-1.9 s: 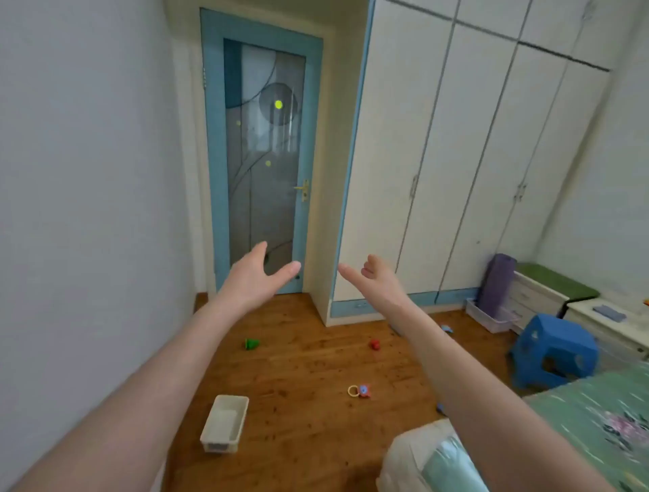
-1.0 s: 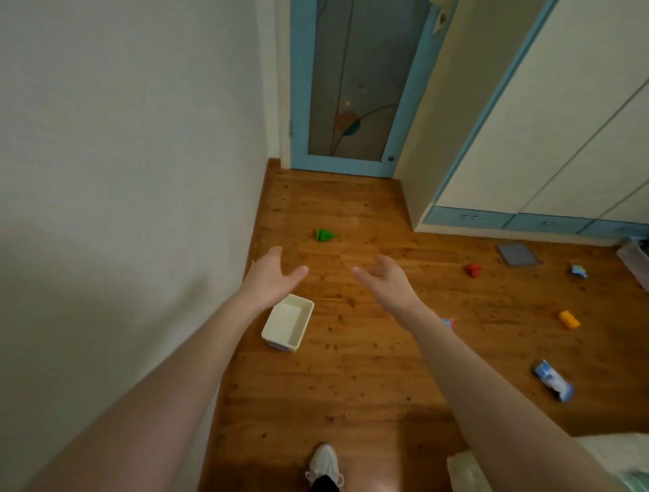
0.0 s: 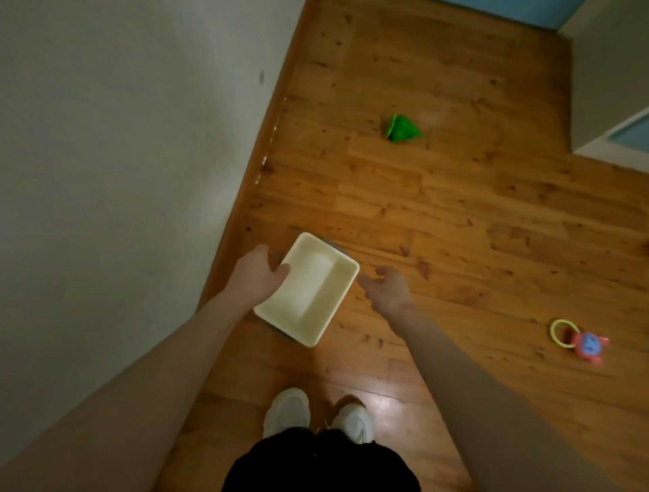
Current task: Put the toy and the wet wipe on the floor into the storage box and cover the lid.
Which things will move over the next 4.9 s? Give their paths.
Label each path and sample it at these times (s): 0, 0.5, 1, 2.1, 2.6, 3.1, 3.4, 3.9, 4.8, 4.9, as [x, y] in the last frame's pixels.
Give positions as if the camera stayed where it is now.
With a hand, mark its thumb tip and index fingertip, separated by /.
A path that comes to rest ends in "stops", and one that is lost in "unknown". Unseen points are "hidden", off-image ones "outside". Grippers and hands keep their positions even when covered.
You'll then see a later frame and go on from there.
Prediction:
cream plastic storage box: [307, 289] [307, 290] [351, 201] [370, 91] [374, 84] [383, 96] [425, 124] [458, 142] [558, 252] [559, 252]
green gourd toy: [403, 129] [403, 129] [403, 129] [403, 129] [401, 127] [435, 112] [445, 104] [463, 128] [576, 241] [576, 242]
left hand: [287, 261]/[267, 249] [287, 269]/[285, 267] [325, 178]/[325, 173] [338, 79]/[335, 72] [351, 70]/[349, 61] [367, 78]/[367, 67] [410, 97]/[417, 90] [444, 116]/[453, 109] [560, 221]/[570, 218] [561, 223]/[570, 219]
right hand: [357, 271]/[376, 266] [339, 287]/[337, 286] [399, 189]/[395, 197] [412, 122]/[413, 123] [391, 138]/[407, 122] [429, 102]/[429, 117] [432, 111]/[444, 107] [454, 137]/[477, 129] [622, 311]/[617, 314] [598, 324]/[592, 326]

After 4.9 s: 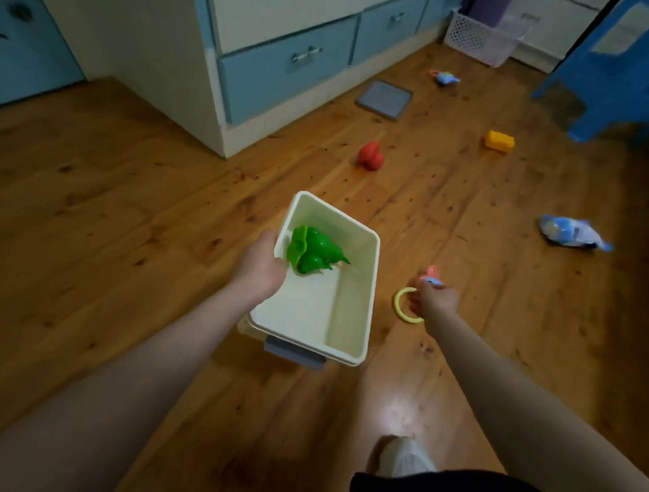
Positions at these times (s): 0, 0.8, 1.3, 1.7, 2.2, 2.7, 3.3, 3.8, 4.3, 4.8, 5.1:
cream plastic storage box: [315, 279] [359, 251] [398, 235] [408, 239] [428, 238] [425, 207] [398, 120] [342, 128] [339, 128] [388, 99] [447, 98]
green gourd toy: [313, 251] [365, 226] [402, 211] [414, 213] [432, 211] [427, 184] [394, 96] [335, 110] [331, 109] [389, 75] [451, 79]
pink rattle with yellow ring: [426, 290] [434, 241] [403, 252] [409, 257] [407, 261] [409, 228] [389, 147] [341, 147] [339, 144] [409, 120] [447, 106]
red fruit toy: [370, 156] [370, 156] [370, 156] [370, 156] [370, 156] [370, 156] [370, 156] [370, 156] [373, 142] [385, 92] [423, 104]
left hand: [276, 252]/[280, 235] [336, 223]/[334, 209] [373, 211]/[372, 198] [382, 211]/[385, 202] [397, 211]/[401, 201] [398, 186]/[401, 177] [367, 104]/[366, 96] [315, 121]/[309, 113] [317, 118]/[309, 111] [370, 75]/[361, 71] [431, 77]/[425, 75]
right hand: [421, 278]/[419, 280] [425, 254]/[425, 258] [420, 272]/[423, 269] [425, 279]/[429, 275] [427, 271]/[415, 266] [431, 227]/[433, 231] [453, 105]/[453, 104] [380, 155]/[386, 158] [365, 137]/[371, 148] [382, 102]/[385, 88] [419, 111]/[426, 101]

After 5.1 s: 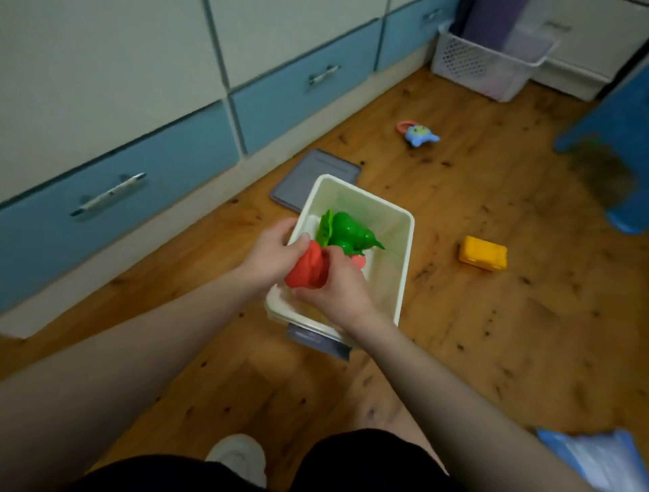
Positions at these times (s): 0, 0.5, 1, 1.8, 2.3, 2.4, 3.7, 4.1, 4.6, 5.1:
cream plastic storage box: [345, 262] [425, 296] [435, 292] [426, 224] [435, 217] [435, 215] [464, 255] [475, 269] [501, 291] [554, 330]
green gourd toy: [347, 233] [437, 263] [443, 261] [435, 196] [451, 191] [453, 189] [479, 225] [496, 240] [526, 268] [587, 313]
pink rattle with yellow ring: [357, 263] [443, 306] [446, 299] [438, 232] [459, 220] [459, 218] [478, 253] [495, 267] [516, 299] [571, 353]
red fruit toy: [308, 266] [393, 283] [404, 285] [403, 221] [411, 213] [413, 211] [442, 247] [454, 258] [481, 281] [532, 317]
yellow toy block: [483, 254] [483, 254] [483, 254] [483, 254] [488, 254] [486, 255] [429, 290] [426, 297] [457, 309] [498, 340]
blue and white wet wipe pack: [598, 459] [598, 459] [598, 459] [598, 459] [598, 459] [598, 459] [598, 459] [598, 459] [598, 459] [601, 480]
left hand: [308, 231]/[308, 217] [395, 259]/[396, 243] [404, 259]/[405, 247] [400, 198]/[399, 190] [411, 192]/[406, 180] [413, 190]/[408, 179] [437, 230]/[438, 216] [448, 241]/[450, 226] [479, 262]/[479, 248] [537, 296]/[539, 279]
right hand: [289, 292]/[318, 254] [372, 299]/[403, 282] [393, 300]/[414, 270] [490, 254]/[481, 267] [469, 243]/[501, 262] [468, 249]/[499, 267] [444, 282]/[448, 282] [441, 288]/[449, 297] [512, 296]/[508, 302] [594, 440]/outside

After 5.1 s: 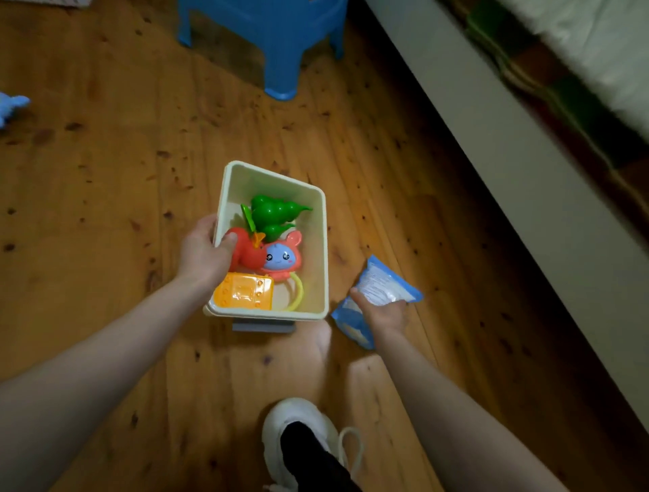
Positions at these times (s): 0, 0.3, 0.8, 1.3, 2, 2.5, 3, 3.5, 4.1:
cream plastic storage box: [271, 243] [236, 239] outside outside [84, 119] [80, 109] stops
green gourd toy: [272, 216] [231, 208] outside outside [37, 51] outside stops
pink rattle with yellow ring: [282, 266] [244, 257] outside outside [82, 90] [49, 73] [49, 73] [49, 73] hidden
red fruit toy: [246, 251] [210, 246] outside outside [71, 133] [62, 133] stops
yellow toy block: [243, 292] [210, 289] [2, 244] outside [109, 168] [114, 173] stops
blue and white wet wipe pack: [375, 299] [345, 268] outside outside [61, 12] outside [12, 12] outside outside
blue rattle with pink ring: [8, 107] [8, 107] [8, 107] [8, 107] [8, 107] [8, 107] [8, 107] outside [105, 108]
left hand: [232, 231]/[225, 210] [192, 225]/[186, 206] outside outside [44, 126]/[41, 134] outside [5, 116]/[10, 131] outside [110, 142]/[101, 146]
right hand: [352, 289]/[394, 302] [330, 268]/[357, 271] [53, 113]/[87, 112] outside [91, 76]/[91, 69] [54, 57]/[38, 63] [69, 61]/[64, 85] [84, 46]/[58, 50] [104, 30]/[83, 38]

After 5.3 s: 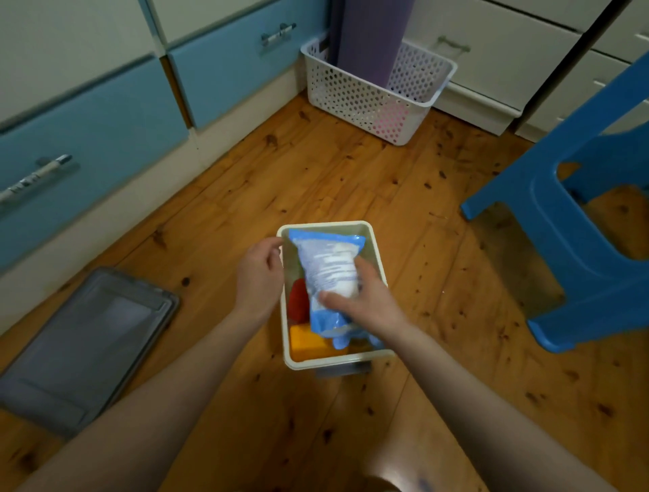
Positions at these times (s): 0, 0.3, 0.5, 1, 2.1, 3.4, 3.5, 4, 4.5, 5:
blue and white wet wipe pack: [330, 279] [316, 286] [318, 288] [316, 290] [319, 287] [323, 262] [323, 262] [324, 269] [326, 287] [332, 273]
blue rattle with pink ring: [350, 337] [350, 337] [350, 337] [350, 337] [350, 337] [348, 311] [348, 311] [357, 323] [354, 311] [354, 311]
left hand: [274, 248]/[282, 239] [312, 267]/[307, 240] [322, 280]/[317, 248] [326, 287]/[318, 252] [340, 334]/[337, 272] [320, 261]/[323, 236] [325, 264]/[326, 238] [343, 311]/[341, 278] [344, 297]/[339, 250] [317, 231]/[300, 216]
right hand: [320, 292]/[337, 262] [322, 274]/[332, 248] [327, 282]/[330, 256] [328, 288]/[328, 263] [371, 289]/[361, 259] [343, 331]/[352, 296] [348, 324]/[352, 291] [368, 294]/[357, 284] [341, 293]/[343, 293] [359, 271]/[351, 265]

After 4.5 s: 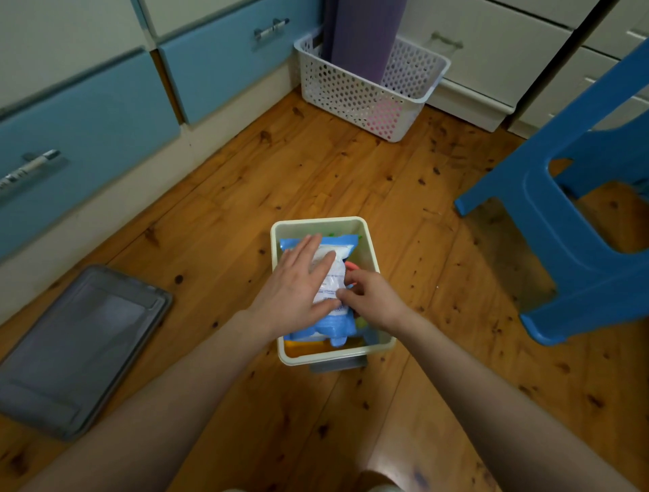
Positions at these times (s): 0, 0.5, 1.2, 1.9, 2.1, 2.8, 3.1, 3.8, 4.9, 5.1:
blue and white wet wipe pack: [321, 284] [327, 270] [321, 287] [323, 295] [324, 295] [305, 298] [305, 298] [305, 298] hidden hidden
gray box lid: [81, 350] [81, 350] [81, 350] [81, 350] [81, 350] [81, 350] [82, 339] [190, 197] [332, 278] [330, 283]
left hand: [339, 294]/[334, 246] [312, 228]/[295, 213] [323, 300]/[322, 259] [336, 297]/[332, 259] [334, 292]/[332, 257] [111, 358]/[106, 352] [115, 370]/[122, 364] [135, 197]/[171, 211] [291, 284]/[288, 286] [294, 291]/[282, 284]
right hand: [336, 289]/[339, 290] [354, 267]/[346, 261] [339, 286]/[337, 259] [343, 290]/[332, 264] [352, 282]/[338, 265] [141, 323]/[145, 328] [150, 330]/[160, 335] [229, 225]/[225, 209] [354, 262]/[357, 255] [302, 275]/[308, 238]

